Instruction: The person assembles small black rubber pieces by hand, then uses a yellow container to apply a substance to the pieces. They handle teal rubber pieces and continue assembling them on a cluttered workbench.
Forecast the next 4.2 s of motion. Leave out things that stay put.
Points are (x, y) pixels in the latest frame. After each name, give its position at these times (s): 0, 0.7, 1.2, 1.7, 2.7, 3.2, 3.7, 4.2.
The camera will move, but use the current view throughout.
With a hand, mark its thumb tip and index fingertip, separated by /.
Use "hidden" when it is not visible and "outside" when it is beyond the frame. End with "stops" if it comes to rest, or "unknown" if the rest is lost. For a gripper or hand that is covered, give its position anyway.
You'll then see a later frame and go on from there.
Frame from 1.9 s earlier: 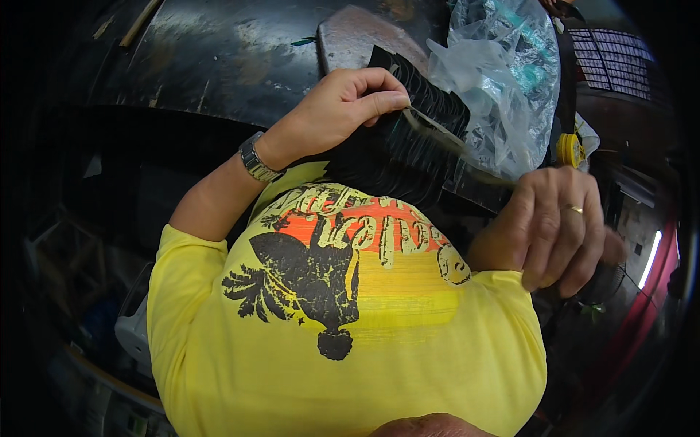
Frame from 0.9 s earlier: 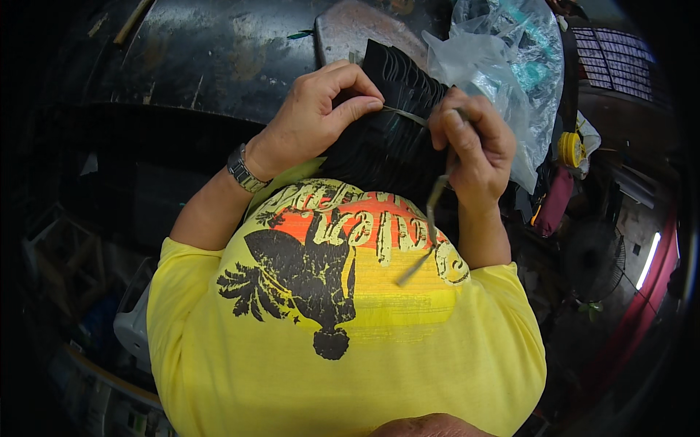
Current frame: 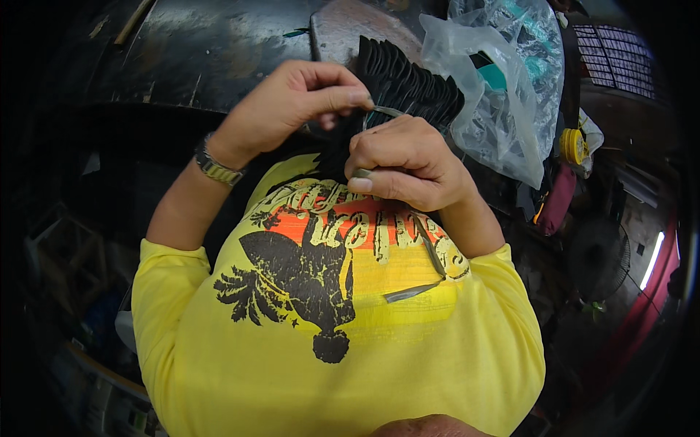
bundle of black rubber pieces: (394, 104) (394, 104) (394, 104) (394, 104) (394, 104) (394, 104) (402, 127) (452, 132)
thin olive tying strip: (385, 111) (359, 101) (364, 100) (371, 105) (382, 109) (383, 114) (407, 123) (469, 97)
left hand: (362, 94)/(367, 103) (356, 112)/(369, 110) (350, 102)/(358, 110) (366, 111)/(368, 103) (367, 111)/(380, 108) (362, 112)/(363, 115) (351, 129)/(355, 88) (419, 147)/(443, 120)
right hand: (353, 188)/(359, 183) (381, 110)/(346, 64) (375, 116)/(353, 85) (376, 107)/(373, 92) (388, 130)/(392, 110) (430, 127)/(429, 130) (439, 164)/(456, 159) (484, 153)/(476, 127)

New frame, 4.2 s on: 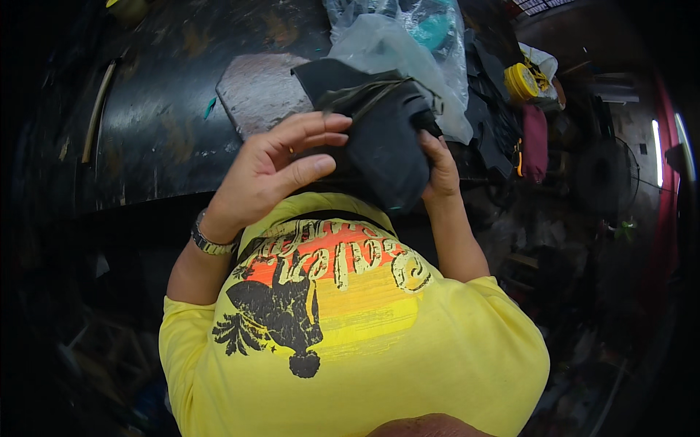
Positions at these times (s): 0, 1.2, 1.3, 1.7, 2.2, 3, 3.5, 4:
bundle of black rubber pieces: (380, 129) (424, 132) (425, 134) (428, 97) (450, 72) hidden hidden hidden
thin olive tying strip: (377, 90) (440, 108) (442, 100) (451, 59) hidden hidden hidden hidden
clear plastic bag with teal pieces: (407, 46) (426, 27) (432, 36) (418, 25) (480, 60) (451, 44) (387, 5) outside
left hand: (324, 161)/(341, 126) (409, 11)/outside (448, 61)/(468, 39) outside (491, 45)/(495, 33) (408, 43)/outside outside unknown
right hand: (416, 134)/(402, 113) (458, 138)/(458, 107) (454, 135)/(456, 103) (455, 106)/(459, 75) (454, 42)/(439, 27) (344, 24)/(362, 11) outside (306, 32)/outside

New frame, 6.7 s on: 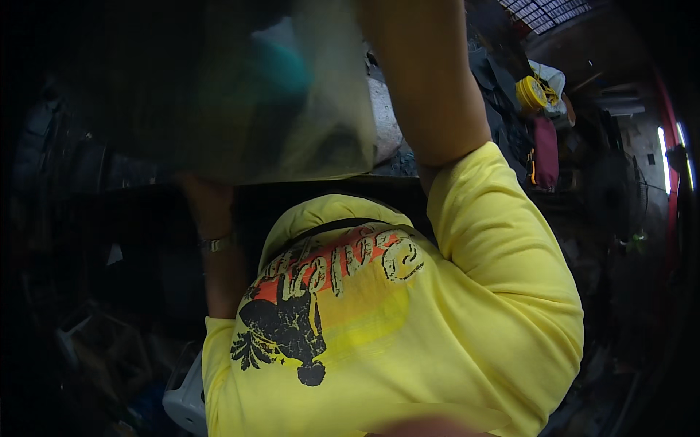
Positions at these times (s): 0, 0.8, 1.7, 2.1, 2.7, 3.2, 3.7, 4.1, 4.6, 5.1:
clear plastic bag with teal pieces: (257, 93) (598, 222) (516, 218) (505, 231) (479, 203) hidden hidden hidden hidden hidden
left hand: (167, 158)/(188, 130) (387, 184)/(410, 141) (259, 143)/(264, 116) (283, 168)/(288, 142) (300, 202)/(305, 175) (301, 205)/(308, 180) (326, 181)/(327, 160) (356, 147)/(365, 138) (417, 190)/(422, 180) (460, 212)/(440, 215)

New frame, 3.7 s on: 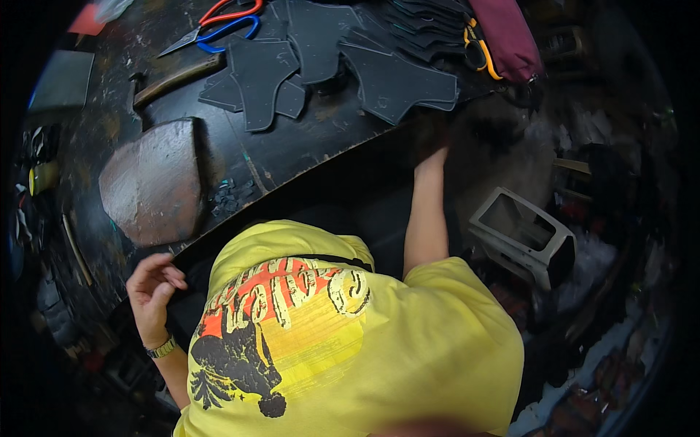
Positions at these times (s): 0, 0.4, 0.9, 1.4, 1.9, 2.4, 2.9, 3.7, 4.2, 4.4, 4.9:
clear plastic bag with teal pieces: hidden hidden hidden hidden hidden hidden (372, 195) (393, 160) hidden hidden hidden
left hand: (173, 279)/(170, 250) (186, 215)/(185, 201) (251, 235)/(257, 213) (391, 168)/(377, 173) (343, 143)/(350, 147) (346, 153)/(354, 152) (359, 189)/(369, 188) (371, 158)/(375, 150) (384, 165)/(385, 159) (380, 173)/(381, 168) (373, 198)/(374, 189)
right hand: (437, 112)/(430, 103) (458, 98)/(452, 90) (444, 104)/(431, 95) (395, 111)/(387, 100) (372, 133)/(371, 121) (363, 173)/(365, 154) (392, 183)/(369, 175) (398, 140)/(384, 131) (406, 132)/(394, 124) (393, 138)/(381, 130) (377, 137)/(367, 130)

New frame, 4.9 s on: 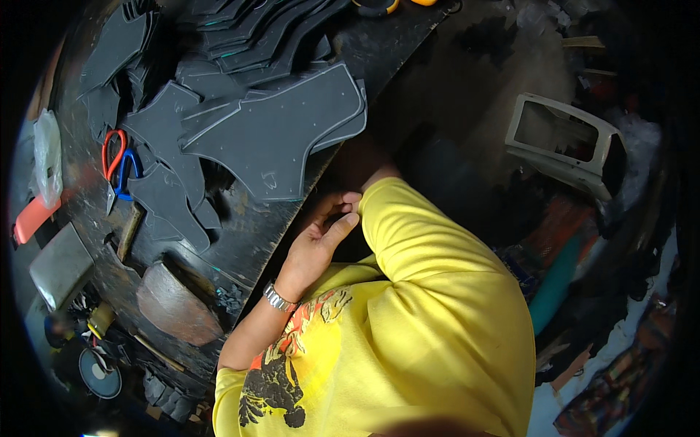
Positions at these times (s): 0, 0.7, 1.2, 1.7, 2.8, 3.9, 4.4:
red and blue handled scissors: (117, 170) (117, 170) (117, 170) (117, 170) (104, 178) (225, 285) (362, 263)
left hand: (355, 218)/(357, 197) (347, 230)/(349, 209) (341, 267)/(343, 243) (249, 347)/(233, 319) (217, 319)/(200, 310) (172, 273)/(186, 258) (341, 234)/(368, 228)
right hand: (358, 102)/(346, 98) (345, 126)/(333, 121) (329, 117)/(318, 112) (352, 107)/(340, 102) (111, 142)/(95, 152) unknown

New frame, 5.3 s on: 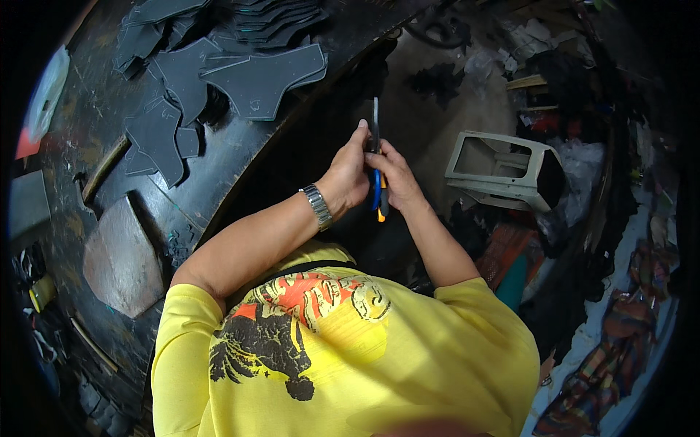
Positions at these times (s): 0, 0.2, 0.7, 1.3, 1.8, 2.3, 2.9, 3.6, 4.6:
red and blue handled scissors: (376, 164) (394, 145) (417, 114) (453, 69) (555, 258) (573, 231) (389, 194) hidden hidden
yellow and black handled scissors: (382, 202) (388, 165) (409, 136) (443, 89) (549, 289) (553, 235) (393, 215) hidden hidden
grey shoulder bag: hidden hidden hidden hidden (467, 104) (438, 242) (370, 300) (317, 373) (356, 219)
left hand: (367, 123)/(383, 136) (354, 124)/(369, 131) (330, 136)/(340, 136) (359, 137)/(366, 129) (521, 185)/(529, 165) (269, 391)/(270, 338) (271, 418)/(161, 321) (221, 431)/(182, 374) (389, 407)/(448, 329)
right hand: (370, 151)/(363, 145) (402, 116)/(397, 125) (382, 43)/(371, 38) (481, 44)/(466, 48) (629, 245)/(632, 214) (598, 234)/(592, 219) (397, 153)/(391, 133) (361, 178)/(371, 164) (368, 215)/(365, 191)

